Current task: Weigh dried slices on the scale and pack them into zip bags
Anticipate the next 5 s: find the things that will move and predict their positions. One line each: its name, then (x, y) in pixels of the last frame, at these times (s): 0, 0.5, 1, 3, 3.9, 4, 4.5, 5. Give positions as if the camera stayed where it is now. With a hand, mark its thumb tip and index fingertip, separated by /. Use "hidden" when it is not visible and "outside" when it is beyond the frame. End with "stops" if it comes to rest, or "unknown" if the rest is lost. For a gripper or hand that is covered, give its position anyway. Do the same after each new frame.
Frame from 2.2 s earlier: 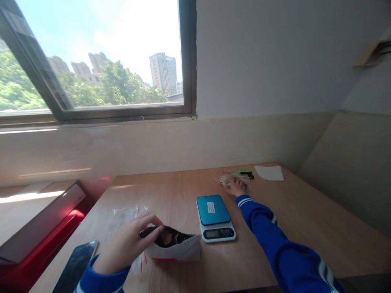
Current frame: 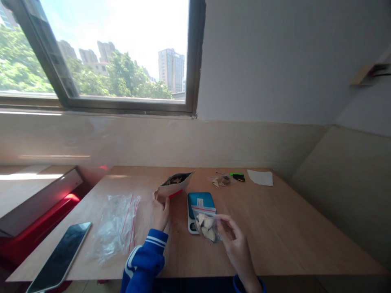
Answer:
kraft paper pouch with red label: (173, 186) (191, 190) stops
clear zip bag for pale slices: (206, 225) (213, 231) (172, 242) (178, 250) (170, 259) (171, 260) (159, 239) (151, 217)
handful of large pale dried slices: hidden hidden hidden hidden (175, 260) (176, 257) (195, 233) (211, 231)
left hand: (168, 197)/(154, 191) (175, 189)/(173, 185) (164, 234)/(168, 235) (169, 241)/(177, 238) (163, 238)/(174, 239) (163, 237)/(173, 238) (149, 222)/(154, 228) (148, 208)/(143, 209)
right hand: (218, 221)/(214, 219) (223, 229)/(219, 226) (185, 248)/(174, 250) (184, 256)/(182, 239) (176, 279)/(167, 254) (175, 275)/(168, 252) (193, 241)/(194, 225) (210, 237)/(212, 226)

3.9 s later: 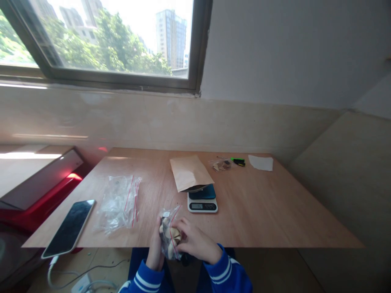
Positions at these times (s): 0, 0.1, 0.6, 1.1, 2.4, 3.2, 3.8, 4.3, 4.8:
kraft paper pouch with red label: (191, 173) (191, 173) (191, 173) (191, 173) (185, 177) (182, 175) (180, 175) (191, 180) (191, 180)
clear zip bag for pale slices: (170, 234) (171, 235) (159, 218) (150, 198) hidden hidden (150, 201) (150, 202) (154, 206)
handful of large pale dried slices: (175, 234) (176, 232) (194, 212) (210, 210) (195, 162) hidden hidden hidden hidden
left hand: (163, 216)/(174, 217) (163, 215)/(173, 216) (149, 202)/(154, 207) (148, 189)/(143, 190) (184, 166)/(181, 170) (174, 159)/(176, 162) (144, 190)/(143, 185) (149, 197)/(143, 195) unknown
right hand: (176, 250)/(167, 230) (175, 247)/(168, 228) (192, 219)/(194, 205) (209, 216)/(210, 206) (195, 166)/(194, 152) (186, 161)/(183, 152) (184, 167)/(185, 166) (201, 194)/(195, 191) (181, 207)/(174, 199)

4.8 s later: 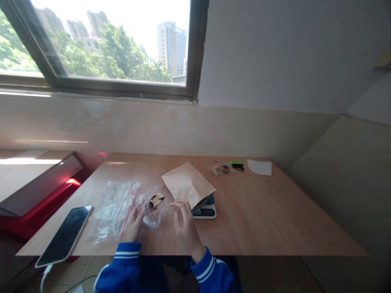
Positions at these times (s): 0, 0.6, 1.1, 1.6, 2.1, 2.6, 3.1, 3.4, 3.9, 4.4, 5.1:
kraft paper pouch with red label: (188, 185) (188, 185) (188, 185) (188, 185) (188, 185) (190, 181) (180, 192) (173, 191) (171, 191) stops
clear zip bag for pale slices: (151, 211) (157, 217) (139, 202) (118, 199) hidden hidden hidden hidden hidden hidden hidden
handful of tan dried slices: hidden (169, 215) (178, 212) (189, 211) (198, 209) (220, 208) (206, 161) (178, 168) (174, 173) (172, 174) (168, 177)
right hand: (179, 212)/(171, 205) (157, 221)/(162, 209) (172, 218)/(172, 207) (186, 213)/(184, 204) (201, 207)/(193, 204) (223, 204)/(213, 198) (202, 161)/(194, 154) (169, 175)/(165, 162) (169, 180)/(163, 165) (167, 177)/(164, 168) (167, 165)/(165, 177)

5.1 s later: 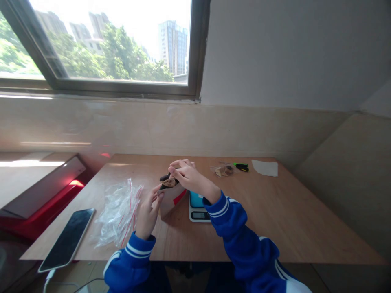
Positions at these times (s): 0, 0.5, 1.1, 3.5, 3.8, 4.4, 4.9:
kraft paper pouch with red label: (173, 199) (174, 196) (173, 198) (167, 175) stops
clear zip bag for brown and dark slices: (224, 170) (224, 170) (224, 170) (222, 176) (199, 204) (176, 230) (179, 234)
handful of tan dried slices: (169, 181) (173, 174) (169, 181) hidden hidden hidden hidden
left hand: (162, 194)/(163, 186) (162, 194)/(165, 189) (162, 194)/(165, 190) (164, 194)/(155, 190) (176, 212)/(177, 211) (179, 224)/(176, 231) (184, 228)/(177, 235)
right hand: (168, 169)/(167, 181) (173, 170)/(173, 175) (164, 178)/(167, 182) (239, 172)/(238, 172) (216, 196)/(214, 195) (180, 216)/(179, 216) (176, 222)/(179, 225)

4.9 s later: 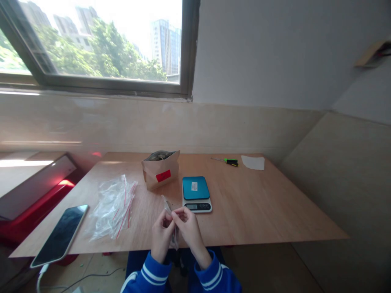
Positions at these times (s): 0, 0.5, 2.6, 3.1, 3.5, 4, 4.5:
clear zip bag for brown and dark slices: (173, 223) (174, 229) (179, 220) (180, 226) (177, 229) (184, 229) (155, 214)
small bunch of brown dried slices: hidden hidden hidden hidden hidden (190, 216) (178, 162)
left hand: (178, 216)/(171, 224) (176, 216)/(174, 226) (171, 212)/(177, 213) (161, 210)/(175, 209) (167, 209)/(176, 216) (180, 222)/(187, 220) (149, 215)/(155, 211)
right hand: (169, 211)/(173, 214) (172, 215)/(175, 216) (191, 203)/(190, 204) (171, 231)/(162, 216) (176, 224)/(173, 219) (184, 220)/(180, 214) (177, 162)/(178, 159)

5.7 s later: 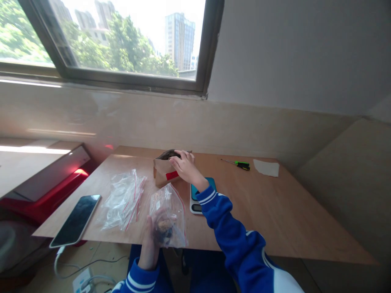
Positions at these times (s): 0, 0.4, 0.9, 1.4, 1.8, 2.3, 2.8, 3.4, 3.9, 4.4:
clear zip bag for brown and dark slices: (167, 218) (166, 216) (172, 218) (173, 222) (173, 221) (158, 219) (146, 219) (124, 194) hidden hidden
small bunch of dark and tan dried slices: hidden hidden hidden hidden (183, 225) (187, 167) (175, 151) (176, 162) stops
left hand: (151, 214)/(166, 209) (148, 213)/(163, 205) (157, 212)/(169, 207) (159, 213)/(168, 212) (159, 212)/(167, 212) (144, 212)/(151, 208) (129, 217)/(138, 211) (112, 183)/(105, 181) (136, 194)/(137, 187) (136, 196)/(135, 188)
right hand: (171, 161)/(169, 160) (183, 186)/(177, 190) (169, 233)/(159, 226) (172, 242)/(170, 234) (171, 239)/(172, 226) (188, 171)/(190, 164) (181, 152)/(172, 155) (193, 164)/(187, 163) (180, 171)/(184, 154) (182, 171)/(184, 162)

